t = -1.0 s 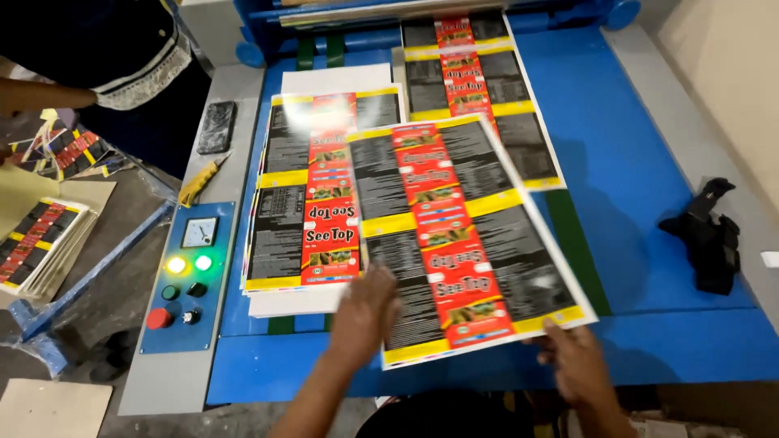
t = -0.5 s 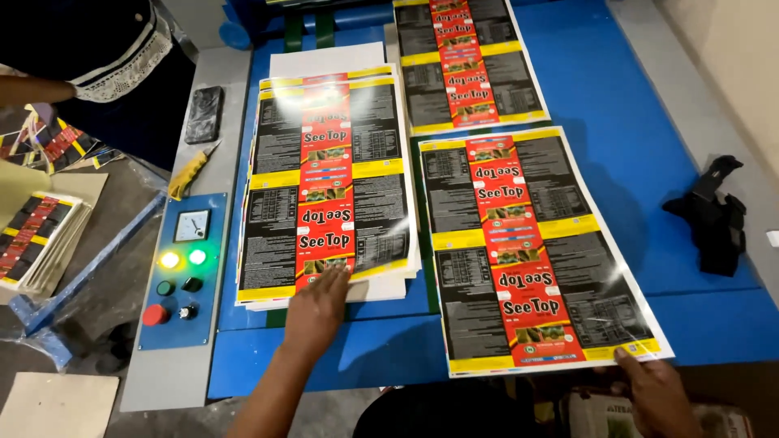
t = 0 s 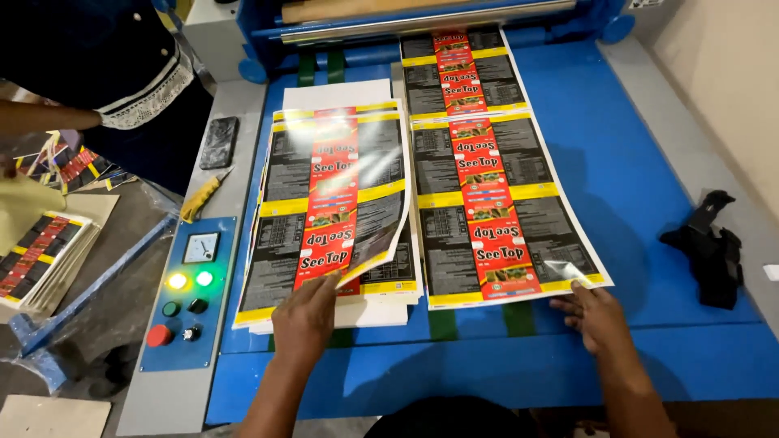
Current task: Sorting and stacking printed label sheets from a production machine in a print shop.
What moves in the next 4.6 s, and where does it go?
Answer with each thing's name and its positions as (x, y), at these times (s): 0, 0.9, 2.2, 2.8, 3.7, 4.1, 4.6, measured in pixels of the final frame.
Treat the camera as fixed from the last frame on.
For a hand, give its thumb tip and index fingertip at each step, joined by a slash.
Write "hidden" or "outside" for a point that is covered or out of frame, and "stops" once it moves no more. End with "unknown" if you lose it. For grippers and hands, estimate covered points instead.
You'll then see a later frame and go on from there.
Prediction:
printed SeeTop label sheet: (488, 196) (466, 118) (466, 118) hidden hidden hidden hidden
printed SeeTop label sheet: (331, 198) (490, 247) (454, 50) stops
printed SeeTop label sheet: hidden (337, 187) (330, 186) (449, 241) (486, 186) (476, 149) (476, 149)
printed SeeTop label sheet: hidden hidden hidden (335, 199) (332, 199) (327, 183) (461, 236)
left hand: (331, 294)/(335, 276) (375, 306)/(355, 269) (339, 276)/(338, 273) (381, 314)/(378, 294) (347, 296)/(335, 299) (342, 282)/(336, 282) (397, 326)/(398, 313)
right hand: (574, 285)/(566, 283) (601, 365)/(602, 355) (526, 316)/(522, 300) (562, 353)/(558, 348) (573, 272)/(567, 270) (509, 310)/(503, 294) (565, 350)/(561, 342)

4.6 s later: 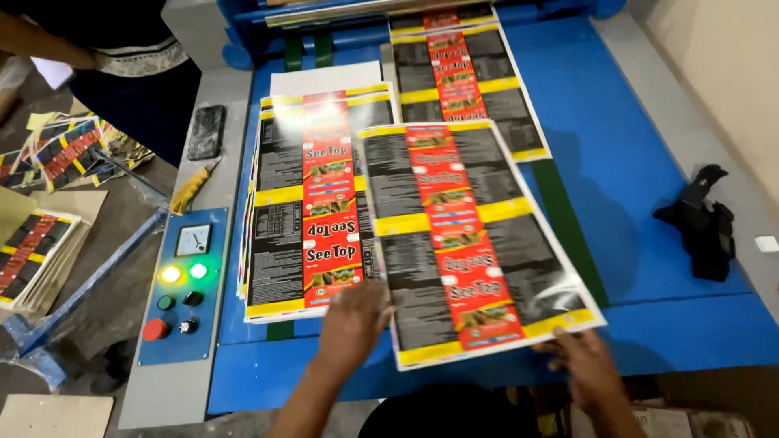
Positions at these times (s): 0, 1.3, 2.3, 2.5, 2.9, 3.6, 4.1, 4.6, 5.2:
printed SeeTop label sheet: (454, 221) (436, 39) (436, 39) (436, 39) (436, 39) (436, 39) hidden hidden hidden
printed SeeTop label sheet: (327, 190) (353, 210) (495, 225) (480, 188) (453, 75) stops
printed SeeTop label sheet: hidden (293, 120) (325, 183) (320, 187) (316, 177) (461, 224) (494, 224) (461, 84) (461, 84)
printed SeeTop label sheet: hidden hidden hidden hidden (363, 222) (344, 184) (307, 198) (313, 205) (446, 214)
left hand: (393, 313)/(393, 300) (416, 319)/(416, 304) (342, 282)/(343, 274) (337, 272)/(328, 276) (282, 245)/(283, 243) (401, 312)/(388, 279) (320, 286)/(318, 283) (336, 304)/(336, 284) (384, 292)/(378, 265)
right hand: (559, 331)/(556, 323) (466, 317)/(454, 299) (590, 331)/(584, 326) (563, 272)/(558, 266) (548, 274)/(544, 264) (555, 325)/(550, 325) (582, 325)/(574, 325) (551, 266)/(547, 259) (552, 324)/(546, 322)

